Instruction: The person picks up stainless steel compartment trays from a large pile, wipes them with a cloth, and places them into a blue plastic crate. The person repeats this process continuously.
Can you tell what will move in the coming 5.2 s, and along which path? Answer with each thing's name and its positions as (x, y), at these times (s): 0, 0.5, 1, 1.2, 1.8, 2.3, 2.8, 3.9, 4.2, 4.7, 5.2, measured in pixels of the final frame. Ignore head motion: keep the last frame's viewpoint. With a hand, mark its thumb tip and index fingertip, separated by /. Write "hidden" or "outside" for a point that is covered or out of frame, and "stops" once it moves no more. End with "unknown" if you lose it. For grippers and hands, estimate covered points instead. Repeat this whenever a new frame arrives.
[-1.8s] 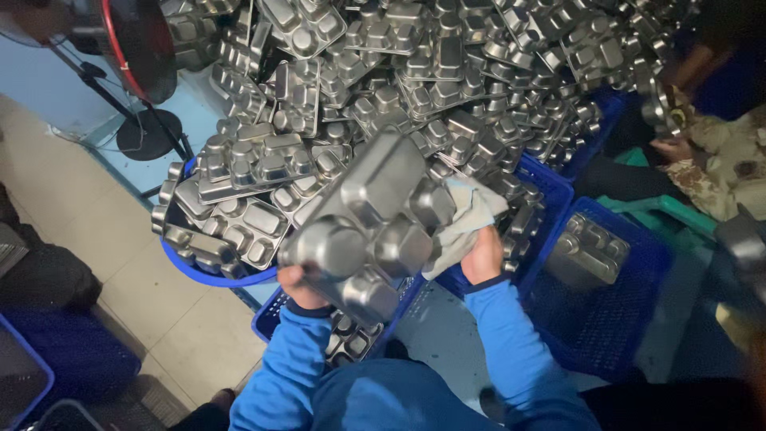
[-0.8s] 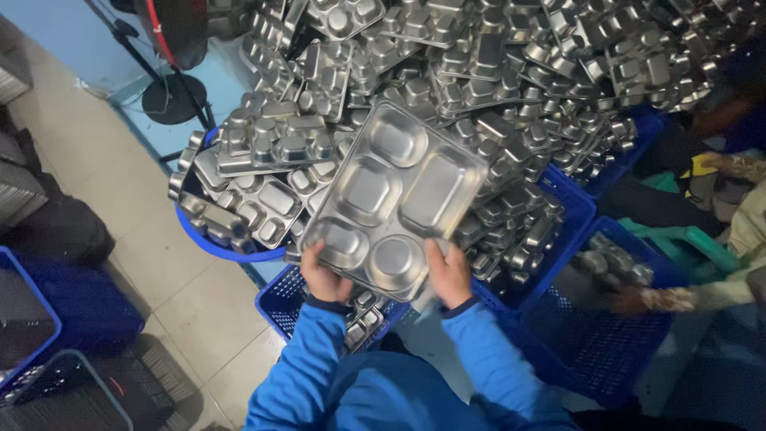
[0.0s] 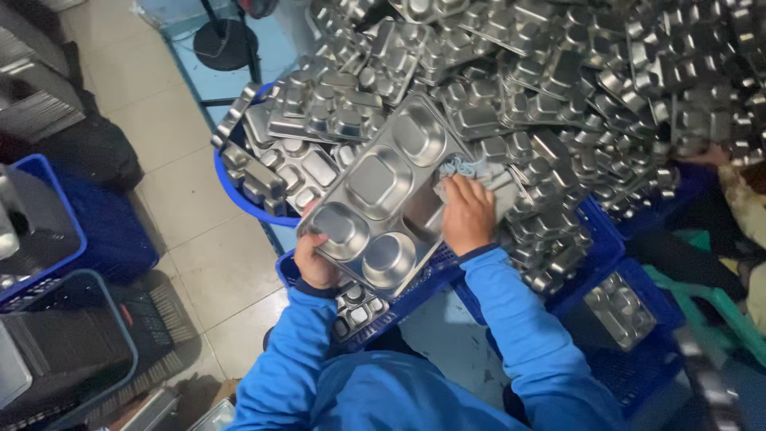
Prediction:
white wiping cloth: (479, 186) (309, 230) (145, 149) (98, 154) (14, 168) (58, 208) (59, 195) (206, 190) (305, 253) (338, 305) (336, 306)
steel compartment tray: (385, 198) (309, 185) (218, 189) (178, 187) (92, 170) (51, 215) (50, 219) (13, 193) (13, 193) hidden hidden
left hand: (317, 235)/(324, 199) (212, 225)/(215, 190) (48, 233)/(63, 192) (7, 219)/(24, 188) outside outside outside/(2, 236) (193, 195)/(201, 176) (287, 255)/(295, 247) (323, 280)/(331, 271) (385, 270)/(386, 241)
right hand: (447, 202)/(440, 184) (275, 299)/(274, 250) (140, 152)/(149, 101) (90, 149)/(106, 119) (6, 180)/(13, 166) (37, 199)/(44, 198) (40, 181)/(60, 174) (219, 203)/(223, 205) (316, 268)/(321, 272) (321, 312)/(328, 309) (320, 317)/(323, 312)

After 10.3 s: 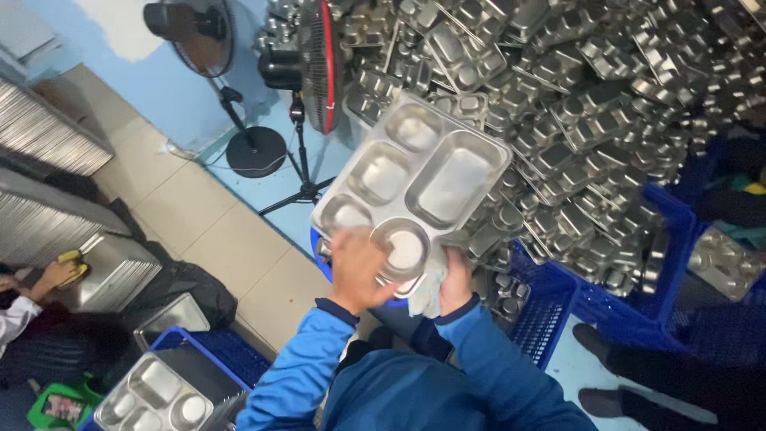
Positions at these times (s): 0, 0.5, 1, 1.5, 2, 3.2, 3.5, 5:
white wiping cloth: (431, 278) (506, 231) (465, 238) (450, 221) (428, 209) (454, 209) (443, 250) (314, 299)
steel compartment tray: (410, 192) (422, 242) (458, 265) (405, 227) (379, 222) (421, 176) (429, 177) (271, 336)
left hand: (401, 277)/(378, 248) (387, 283)/(382, 254) (408, 300)/(404, 265) (350, 265)/(355, 233) (333, 236)/(343, 214) (398, 235)/(399, 180) (372, 204)/(352, 164) (269, 384)/(261, 380)
right hand: (449, 242)/(430, 235) (475, 243)/(500, 226) (453, 281)/(471, 238) (438, 220)/(447, 198) (414, 200)/(426, 197) (481, 190)/(449, 182) (483, 187)/(467, 174) (314, 316)/(313, 298)

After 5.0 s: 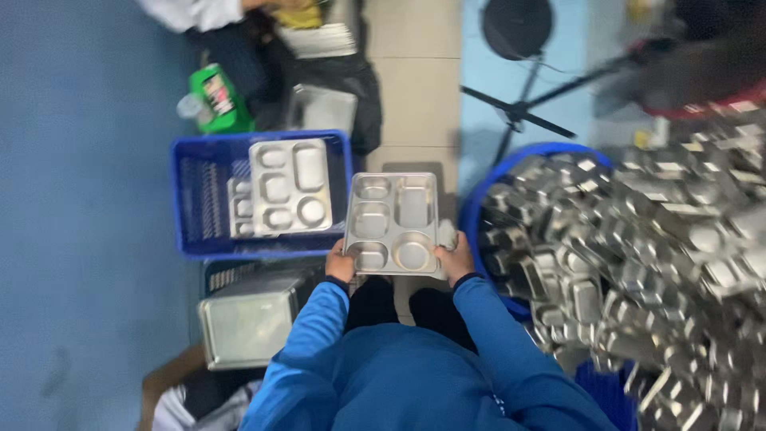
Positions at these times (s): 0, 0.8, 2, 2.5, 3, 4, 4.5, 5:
white wiping cloth: (446, 237) (368, 235) (495, 398) (485, 357) (475, 369) outside (640, 390) (654, 317)
steel compartment tray: (393, 224) (281, 205) (390, 235) hidden hidden hidden hidden hidden
steel compartment tray: hidden hidden hidden (505, 351) (506, 355) outside (652, 346) (645, 299)
left hand: (357, 249)/(354, 238) (330, 237)/(317, 231) (471, 400)/(480, 388) (477, 352)/(483, 351) (461, 346)/(464, 341) (598, 403)/(585, 413) (584, 383)/(620, 369) (601, 260)/(613, 283)
right hand: (433, 248)/(445, 234) (374, 239)/(381, 220) (486, 409)/(485, 399) (470, 350)/(479, 353) (466, 369)/(481, 372) outside (656, 389)/(653, 365) (598, 329)/(656, 330)

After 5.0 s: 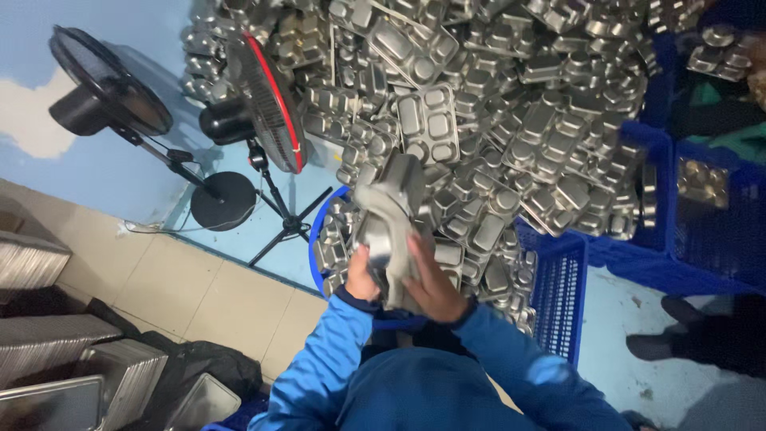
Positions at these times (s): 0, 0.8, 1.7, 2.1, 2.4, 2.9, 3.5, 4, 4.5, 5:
white wiping cloth: (395, 237) (449, 233) (468, 250) (478, 207) (465, 229) (520, 192) (457, 198) (503, 215) (510, 219) (526, 162)
steel compartment tray: (393, 227) (404, 217) (401, 218) (424, 237) (416, 229) (443, 238) (444, 231) (444, 226) (455, 174) (415, 194)
left hand: (360, 244)/(389, 235) (368, 245)/(391, 225) (335, 248)/(353, 218) (364, 270)/(380, 246) (349, 259)/(368, 228) (384, 282)/(402, 240) (442, 292)/(433, 220) (458, 321)/(481, 247) (412, 239)/(351, 196) (369, 239)/(371, 213)
right hand: (400, 282)/(405, 240) (446, 251)/(429, 229) (462, 251)/(482, 221) (467, 215)/(474, 195) (469, 252)/(465, 227) (569, 192)/(525, 175) (461, 206)/(454, 185) (502, 192)/(463, 185) (494, 210)/(491, 201) (489, 190)/(525, 164)

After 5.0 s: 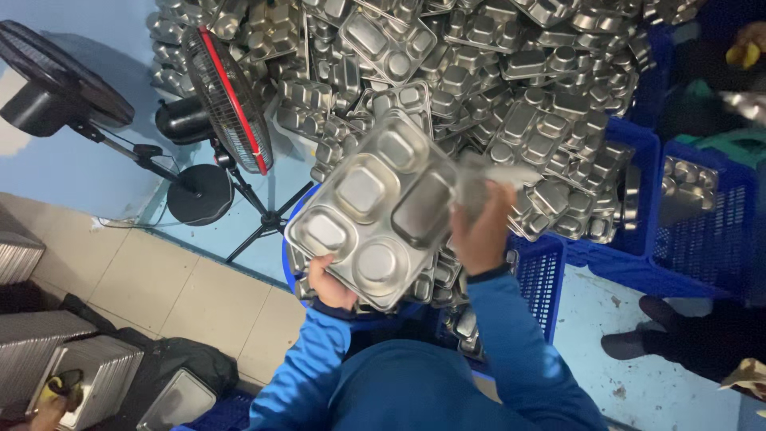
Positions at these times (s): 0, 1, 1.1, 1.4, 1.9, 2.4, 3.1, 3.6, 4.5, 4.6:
white wiping cloth: (485, 182) (472, 162) (442, 178) (446, 229) (397, 241) (379, 304) (365, 267) (416, 259) (390, 260) (394, 255)
steel compartment tray: (377, 210) (378, 232) (379, 236) (388, 246) (399, 253) (376, 228) (406, 249) (399, 237) (386, 209) (381, 196)
left hand: (328, 257)/(332, 228) (319, 266)/(327, 241) (323, 270)/(336, 247) (324, 266)/(335, 253) (344, 269)/(358, 246) (313, 264)/(336, 241) (354, 264)/(365, 236) (325, 246)/(353, 229) (344, 238)/(343, 209) (353, 229)/(352, 205)
right hand: (448, 210)/(484, 184) (433, 215)/(449, 181) (400, 242)/(417, 188) (438, 226)/(440, 200) (378, 277)/(396, 228) (397, 326)/(383, 285) (358, 296)/(352, 275) (403, 273)/(409, 235) (376, 316)/(377, 289) (374, 296)/(386, 287)

